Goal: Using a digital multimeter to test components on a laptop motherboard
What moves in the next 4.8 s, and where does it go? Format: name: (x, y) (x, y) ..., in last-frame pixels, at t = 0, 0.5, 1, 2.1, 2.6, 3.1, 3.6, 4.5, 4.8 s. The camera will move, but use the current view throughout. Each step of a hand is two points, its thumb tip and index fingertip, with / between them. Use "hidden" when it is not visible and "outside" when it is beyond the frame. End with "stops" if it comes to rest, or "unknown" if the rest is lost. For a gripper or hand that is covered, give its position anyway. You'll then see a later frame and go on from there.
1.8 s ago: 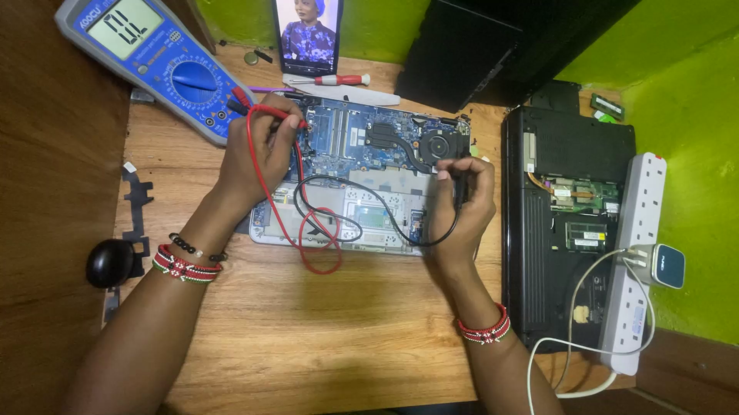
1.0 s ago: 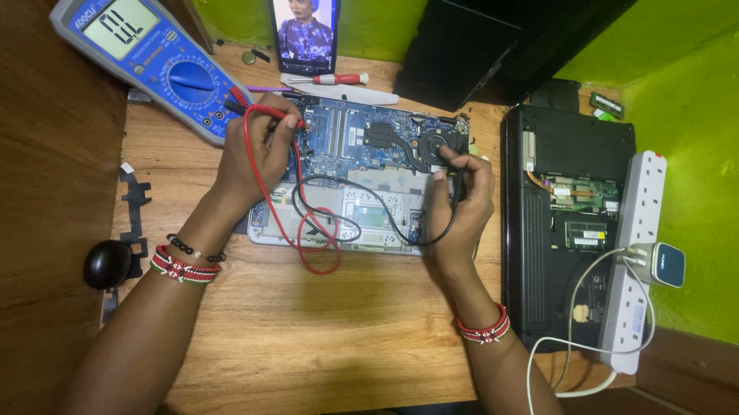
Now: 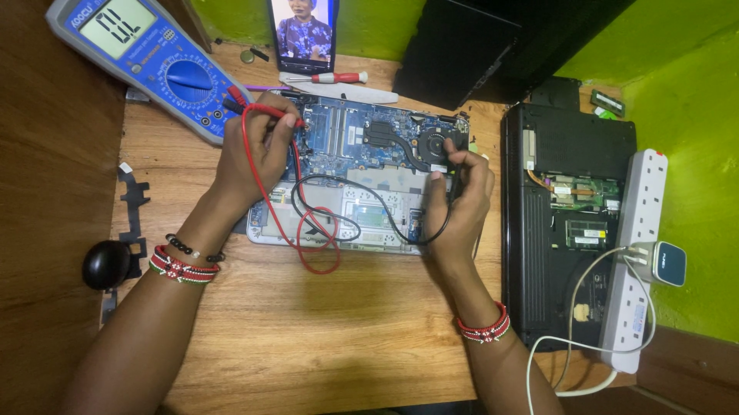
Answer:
black multimeter probe: (457, 181) (463, 188) (458, 182) (450, 182) (446, 175) (440, 172) stops
right hand: (435, 176)/(449, 160) (446, 169)/(460, 167) (445, 173)/(454, 162) (441, 168)/(441, 166) (439, 166)/(434, 157) (432, 170)/(429, 150) (433, 169)/(426, 152) stops

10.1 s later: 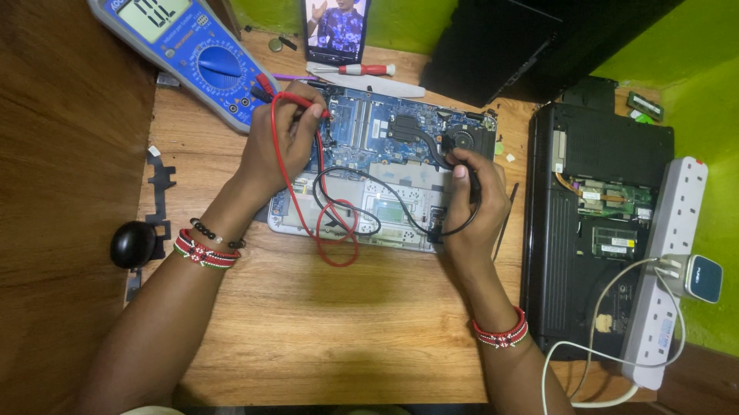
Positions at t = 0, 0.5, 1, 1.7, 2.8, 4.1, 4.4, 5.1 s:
black multimeter probe: (468, 171) (464, 173) (462, 175) (462, 175) (490, 177) (490, 180) (486, 180) (480, 182)
right hand: (464, 167)/(454, 153) (459, 171)/(451, 153) (455, 172)/(448, 156) (456, 172)/(451, 155) (487, 167)/(476, 148) (485, 170)/(479, 145) (480, 165)/(477, 137) (470, 167)/(464, 165)

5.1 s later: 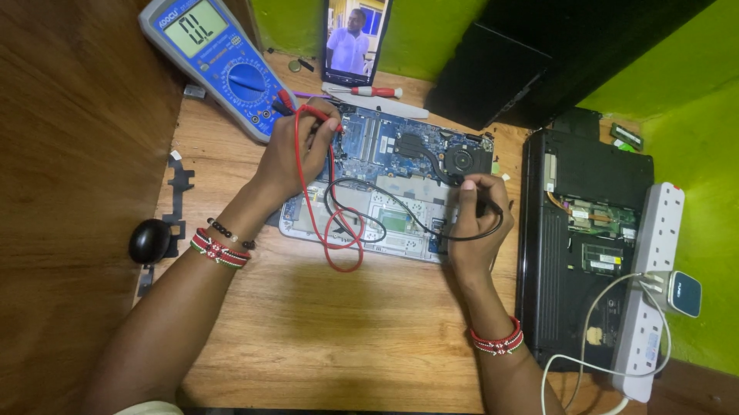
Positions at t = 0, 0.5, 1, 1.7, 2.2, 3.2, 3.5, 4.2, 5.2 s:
black multimeter probe: (479, 196) (476, 196) (475, 196) (474, 197) (470, 196) (461, 194) stops
right hand: (470, 182)/(465, 180) (465, 183)/(460, 180) (464, 183)/(461, 180) (463, 183)/(461, 180) (459, 180)/(458, 179) (447, 183)/(447, 180) stops

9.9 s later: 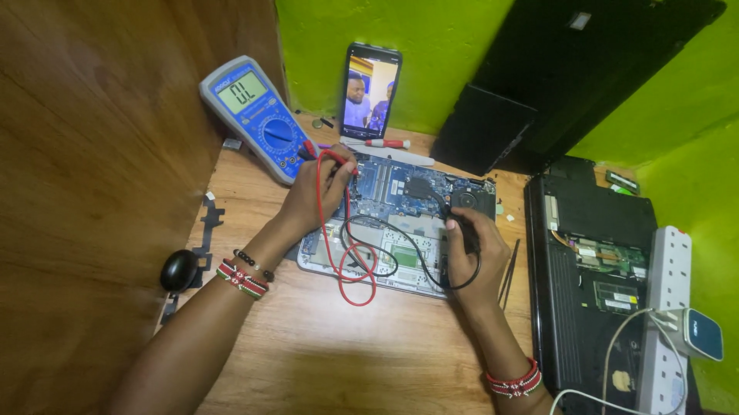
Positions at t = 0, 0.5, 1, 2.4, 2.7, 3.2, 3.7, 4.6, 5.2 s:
black multimeter probe: (464, 228) (464, 228) (464, 231) (448, 237) stops
right hand: (451, 220)/(451, 210) (451, 220)/(451, 211) (448, 221)/(450, 213) (434, 231)/(433, 225) stops

